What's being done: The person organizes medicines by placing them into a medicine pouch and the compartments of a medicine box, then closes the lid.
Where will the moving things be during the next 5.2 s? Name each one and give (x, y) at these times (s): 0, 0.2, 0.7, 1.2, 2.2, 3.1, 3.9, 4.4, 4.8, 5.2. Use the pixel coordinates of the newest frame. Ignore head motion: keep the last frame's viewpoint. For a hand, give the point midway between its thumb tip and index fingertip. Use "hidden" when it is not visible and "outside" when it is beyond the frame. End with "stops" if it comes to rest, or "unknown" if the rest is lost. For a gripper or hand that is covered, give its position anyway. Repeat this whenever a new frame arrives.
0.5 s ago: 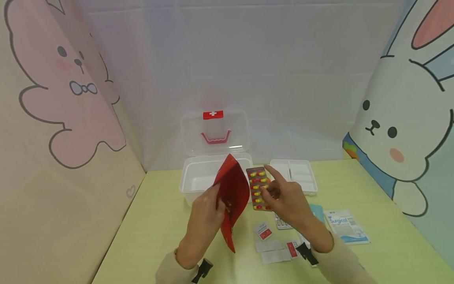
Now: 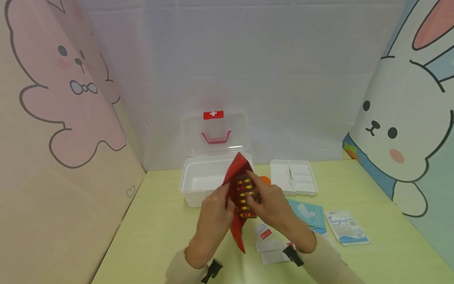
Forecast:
blister pack of red and yellow capsules: (246, 196) (245, 198) (242, 195) (241, 200) (240, 209) (232, 208) stops
teal flat packet: (306, 214) (306, 214) (306, 214) (306, 214) (306, 214) (306, 214) (297, 208) stops
left hand: (232, 191) (234, 191) (238, 192) (237, 194) (235, 196) (226, 193) stops
right hand: (246, 185) (243, 189) (238, 192) (235, 195) (238, 198) (279, 198) (285, 218) (289, 216) (291, 217) (293, 211)

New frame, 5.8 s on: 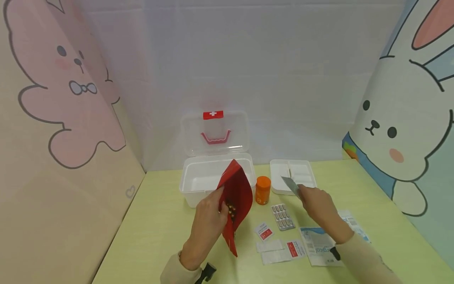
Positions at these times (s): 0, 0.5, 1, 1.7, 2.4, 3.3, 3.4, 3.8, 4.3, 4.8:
red zippered pouch: (236, 204) (235, 202) (237, 199) (235, 197) (237, 200) (239, 201) (240, 201) (243, 203) stops
blister pack of red and yellow capsules: (232, 210) (231, 209) (233, 207) (236, 203) hidden (240, 206) (241, 206) hidden hidden hidden
teal flat packet: (294, 189) (299, 179) (288, 179) (257, 191) (251, 192) (252, 193) (252, 193) (250, 196) (249, 195) (246, 192)
left hand: (226, 195) (225, 194) (227, 192) (229, 188) (233, 190) (235, 191) (236, 191) (240, 193) stops
right hand: (298, 193) (304, 182) (292, 174) (261, 188) (255, 184) (254, 182) (253, 182) (252, 183) (249, 185) (245, 191)

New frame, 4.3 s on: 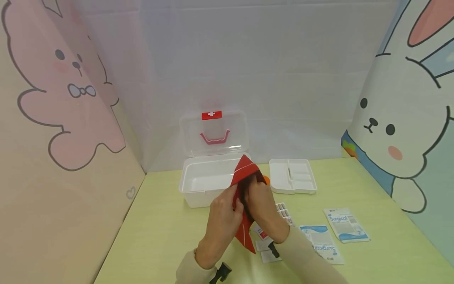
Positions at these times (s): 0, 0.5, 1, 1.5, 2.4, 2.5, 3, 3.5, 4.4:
teal flat packet: (246, 193) (244, 191) (243, 194) (243, 199) (245, 198) (245, 197) (243, 197) (242, 199) (246, 203)
left hand: (240, 194) (237, 193) (237, 193) (234, 194) (234, 193) (234, 193) (232, 193) (230, 194) (234, 197)
right hand: (248, 184) (244, 190) (242, 193) (244, 194) (262, 178) (268, 176) (283, 189) (284, 210) (287, 216)

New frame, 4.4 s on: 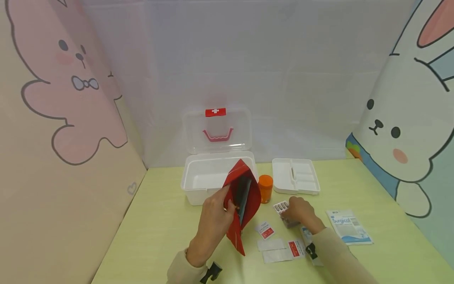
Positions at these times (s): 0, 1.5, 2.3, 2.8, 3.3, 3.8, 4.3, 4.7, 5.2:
blister pack of white capsules: (285, 213) (291, 197) (279, 191) (260, 199) (252, 198) (249, 194) hidden hidden hidden
left hand: (233, 193) (229, 193) (230, 192) (235, 192) stops
right hand: (286, 214) (293, 188) (284, 179) (260, 185) (254, 187) (246, 189) (243, 201) (242, 205) (240, 196)

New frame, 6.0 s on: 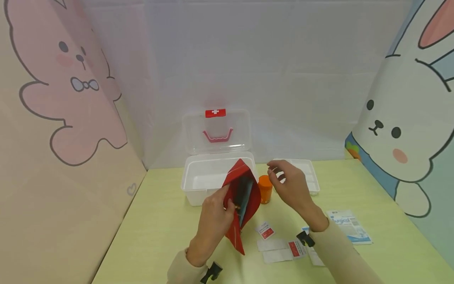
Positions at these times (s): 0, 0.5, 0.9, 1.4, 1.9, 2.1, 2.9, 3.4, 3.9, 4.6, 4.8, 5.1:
teal flat packet: (245, 200) (242, 199) (244, 198) (243, 199) (243, 199) (243, 199) (241, 209) (242, 213) (245, 213) hidden hidden hidden
orange pill bottle: (265, 189) (263, 187) (264, 187) (266, 186) (270, 177) (272, 170) (259, 180) (251, 187) (250, 190) (246, 197) (247, 200) (247, 201)
left hand: (233, 194) (231, 192) (231, 191) (230, 191) (231, 192) (230, 191) (232, 190) (233, 192) (237, 193) (242, 193) stops
right hand: (267, 169) (263, 180) (261, 183) (264, 180) (269, 171) (272, 166) (261, 178) (250, 182) (247, 182) (244, 183) stops

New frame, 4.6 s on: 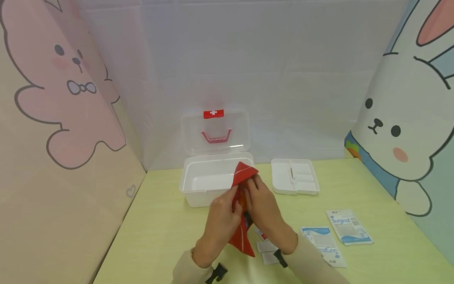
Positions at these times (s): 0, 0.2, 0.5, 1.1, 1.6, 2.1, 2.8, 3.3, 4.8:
red zippered pouch: (242, 208) (244, 210) (244, 211) (245, 211) (242, 213) (243, 211) (249, 218) (250, 225) (266, 188)
teal flat packet: hidden hidden hidden hidden hidden (254, 210) (264, 224) hidden hidden
orange pill bottle: (242, 199) (243, 202) (243, 202) (243, 204) (244, 205) (245, 197) (256, 209) (262, 220) hidden
left hand: (241, 195) (242, 196) (242, 196) (243, 196) (238, 195) (235, 193) (242, 200) (247, 206) (227, 195)
right hand: (242, 184) (242, 183) (242, 185) (243, 189) (244, 189) (264, 176) (260, 187) (266, 183) (312, 155)

